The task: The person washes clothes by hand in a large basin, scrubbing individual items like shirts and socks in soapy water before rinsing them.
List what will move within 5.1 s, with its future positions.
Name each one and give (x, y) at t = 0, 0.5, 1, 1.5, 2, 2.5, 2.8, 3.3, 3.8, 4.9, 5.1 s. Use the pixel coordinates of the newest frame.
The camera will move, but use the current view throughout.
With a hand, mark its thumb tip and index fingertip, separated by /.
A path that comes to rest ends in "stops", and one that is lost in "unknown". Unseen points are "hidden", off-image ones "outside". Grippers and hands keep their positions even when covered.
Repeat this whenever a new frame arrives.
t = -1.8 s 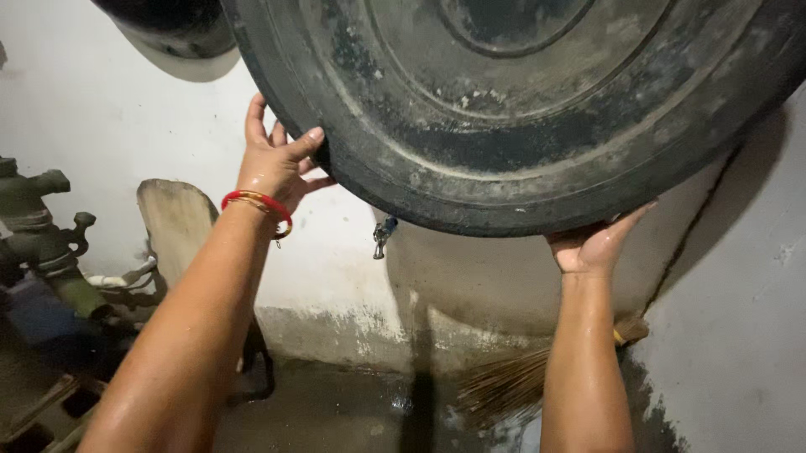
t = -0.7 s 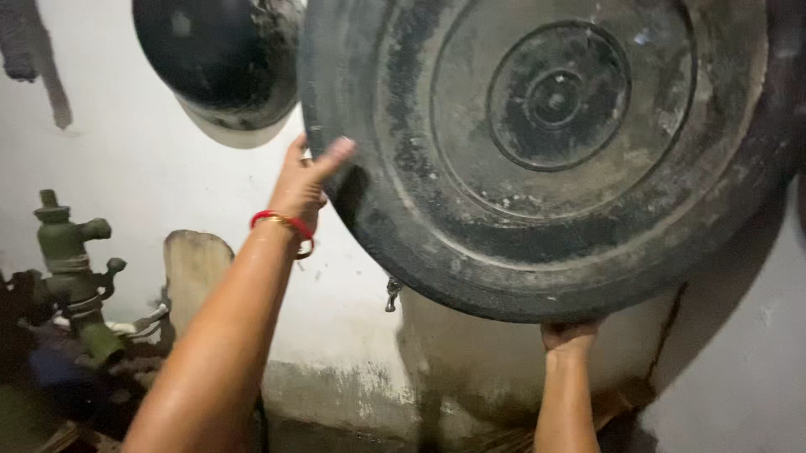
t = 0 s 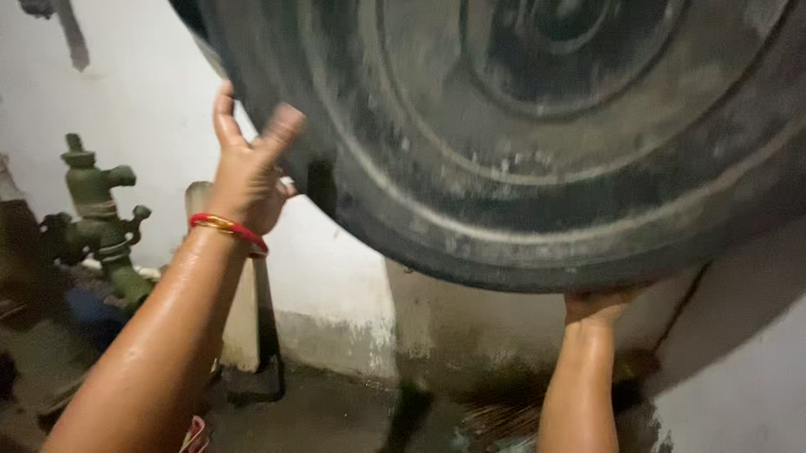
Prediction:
black plastic tub: (529, 107) (445, 182) (430, 272) (429, 451) outside outside outside outside outside (406, 449) (383, 441)
left hand: (289, 111)/(232, 75) (30, 261)/(143, 214) (160, 445)/(172, 413) outside outside outside outside outside outside outside outside
right hand: (683, 290)/(657, 234) (615, 327)/(598, 279) (609, 400)/(575, 368) (595, 431)/(564, 411) outside outside outside (429, 300)/(438, 297) (411, 233)/(415, 234) outside outside

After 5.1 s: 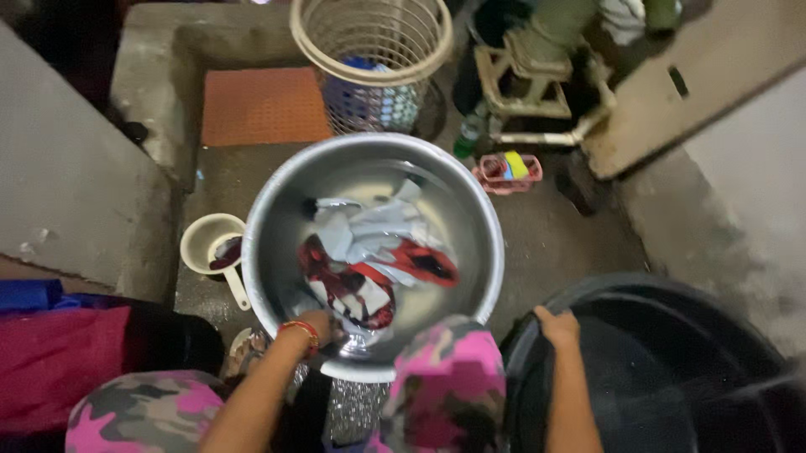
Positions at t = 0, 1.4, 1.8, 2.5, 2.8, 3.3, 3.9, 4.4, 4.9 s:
black plastic tub: (655, 377) (640, 340) stops
red, black and grey garment: (365, 279) (381, 267) (381, 250) (391, 211) (384, 238) (372, 245) (406, 235) (410, 243) (405, 272)
left hand: (343, 336)/(337, 325) (357, 312)/(363, 292) (329, 248)/(326, 245) (340, 180)/(327, 165) (380, 272)/(371, 250) (386, 271)/(373, 230) (357, 229)/(367, 224) (388, 208)/(409, 212) (391, 231)/(408, 232)
right hand: (532, 302)/(566, 307) (402, 293)/(401, 288) (440, 218)/(444, 215) (454, 175)/(458, 171) (423, 268)/(423, 258) (416, 266)/(409, 258) (457, 238)/(458, 226) (409, 278)/(403, 275) (411, 288)/(407, 293)

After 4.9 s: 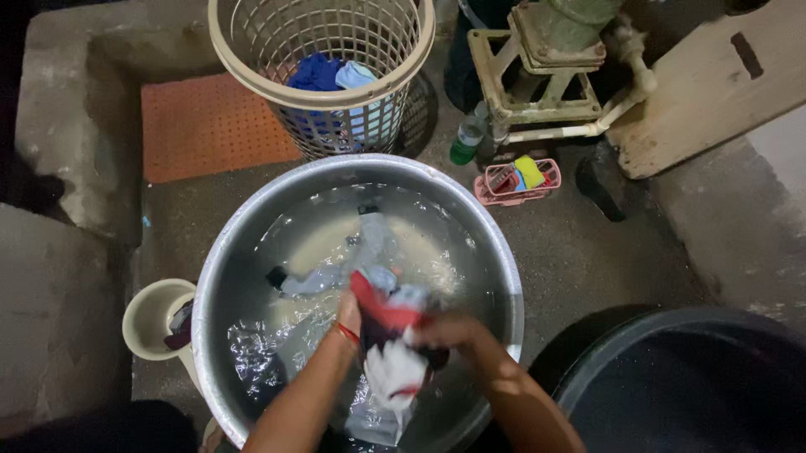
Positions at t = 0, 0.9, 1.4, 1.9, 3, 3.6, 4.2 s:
red, black and grey garment: (397, 337) (394, 290) (375, 302) (339, 305) (307, 280) (328, 309) (360, 309)
left hand: (378, 276)/(399, 273) (381, 329)/(388, 304) (322, 324)/(334, 297) (246, 291)/(195, 299) (254, 279)/(280, 243) (283, 273)/(316, 286) (322, 285)/(338, 291)
right hand: (408, 335)/(405, 337) (412, 317)/(402, 305) (441, 316)/(431, 309) (472, 245)/(469, 231) (320, 317)/(347, 283) (346, 315)/(341, 276) (331, 294)/(330, 271)

